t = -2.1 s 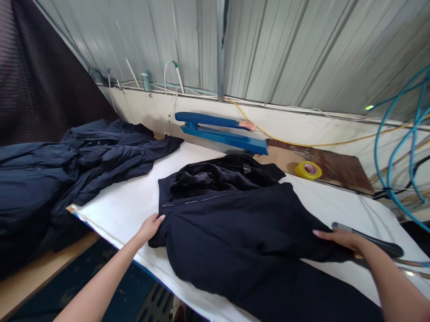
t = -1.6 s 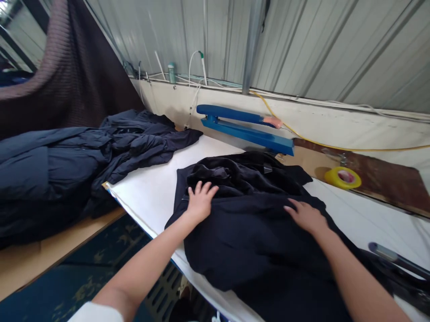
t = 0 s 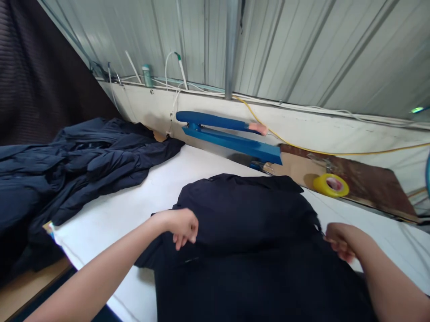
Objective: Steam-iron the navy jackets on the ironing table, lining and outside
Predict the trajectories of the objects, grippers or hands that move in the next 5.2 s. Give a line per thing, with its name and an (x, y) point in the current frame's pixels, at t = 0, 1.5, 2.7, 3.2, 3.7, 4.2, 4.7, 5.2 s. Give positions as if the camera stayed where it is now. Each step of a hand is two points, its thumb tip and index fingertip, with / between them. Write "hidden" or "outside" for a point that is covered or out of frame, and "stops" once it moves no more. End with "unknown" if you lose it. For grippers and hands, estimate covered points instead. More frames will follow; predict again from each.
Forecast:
navy zip jacket: (249, 250) (240, 237) (242, 244) stops
left hand: (193, 229)/(196, 227) (191, 209)/(192, 196) (184, 219)/(192, 214) (187, 218)/(196, 215) (168, 208)/(173, 204) (208, 230)/(211, 220) (232, 249)/(229, 224) (246, 271)/(239, 228)

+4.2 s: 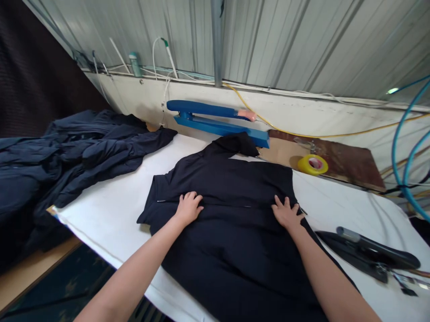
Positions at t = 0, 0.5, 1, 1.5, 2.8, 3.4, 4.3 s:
black steam iron: (363, 250) (363, 250) (363, 250) hidden (281, 216) (290, 232) (278, 179)
left hand: (198, 205)/(201, 197) (220, 218)/(218, 200) (231, 236)/(227, 203) (232, 235)/(228, 202) (201, 211)/(189, 198) (204, 213)/(192, 199) (190, 202)/(187, 190)
right hand: (273, 202)/(276, 196) (265, 213)/(277, 198) (300, 238)/(300, 211) unknown

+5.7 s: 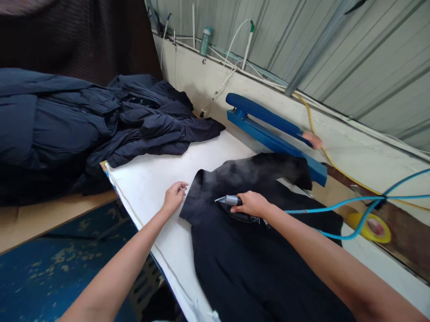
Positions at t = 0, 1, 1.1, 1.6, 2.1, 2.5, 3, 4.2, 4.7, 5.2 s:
navy zip jacket: (262, 233) (262, 233) (262, 233) (255, 245) (250, 240) (248, 245) (248, 245) (248, 245) (249, 243) (259, 239)
black steam iron: (242, 210) (243, 220) (245, 233) (243, 237) outside outside (292, 291) outside outside outside
left hand: (184, 189)/(188, 186) (200, 196)/(206, 190) (198, 197)/(205, 190) (193, 208)/(188, 208) (189, 205)/(188, 205) (222, 224)/(224, 207) (227, 238)/(222, 212) (249, 262)/(246, 234) outside (251, 270)/(254, 275)
right hand: (232, 208)/(239, 201) (235, 219)/(241, 212) (237, 239)/(241, 229) (232, 242)/(241, 233) outside outside (295, 299)/(299, 287) outside outside outside

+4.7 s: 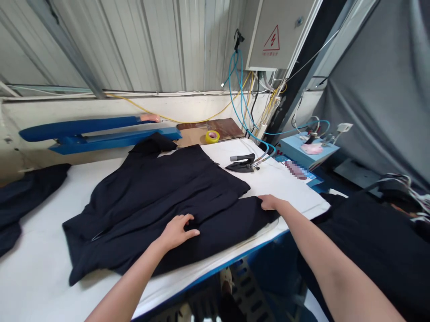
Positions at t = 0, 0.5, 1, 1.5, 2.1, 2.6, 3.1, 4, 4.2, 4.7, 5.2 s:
navy zip jacket: (168, 206) (159, 198) (170, 196) (177, 197) (170, 197) (174, 189) (177, 199) (169, 211) (162, 211) (171, 206) (181, 216)
left hand: (198, 231)/(195, 219) (158, 218)/(165, 217) (153, 229)/(154, 212) (179, 211)/(170, 198) (145, 179)/(145, 173) unknown
right hand: (266, 204)/(258, 200) (218, 129)/(217, 117) (182, 184)/(184, 173) (170, 185)/(174, 180) (155, 177)/(156, 174) (161, 142)/(164, 142) (192, 140)/(184, 136) (177, 207)/(184, 195) (193, 207)/(217, 194) (192, 206)/(218, 193) (217, 205)/(225, 183)

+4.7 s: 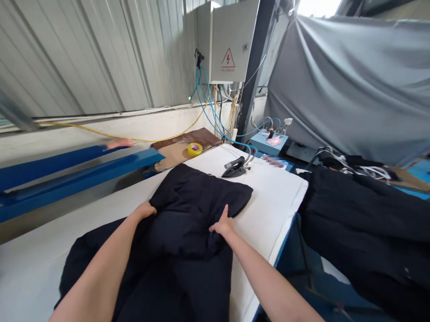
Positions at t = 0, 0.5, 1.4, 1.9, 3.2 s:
navy zip jacket: (178, 241) (205, 251) (401, 233) (404, 229) hidden
left hand: (156, 214)/(155, 206) (188, 204)/(189, 197) (351, 194)/(334, 187) (342, 180)/(338, 170) (257, 183)/(253, 173)
right hand: (209, 230)/(229, 206) (240, 219)/(238, 194) outside outside (260, 173)/(261, 177)

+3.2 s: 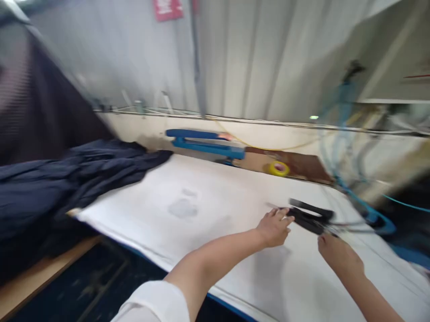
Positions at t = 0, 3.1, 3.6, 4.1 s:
navy zip jacket: (67, 179) (205, 178) (215, 176) (203, 174)
left hand: (291, 232)/(297, 220) (212, 189)/(220, 178) (197, 192)/(198, 188) (188, 189)/(194, 176)
right hand: (322, 240)/(320, 246) (262, 189)/(261, 186) (273, 197)/(268, 194) unknown

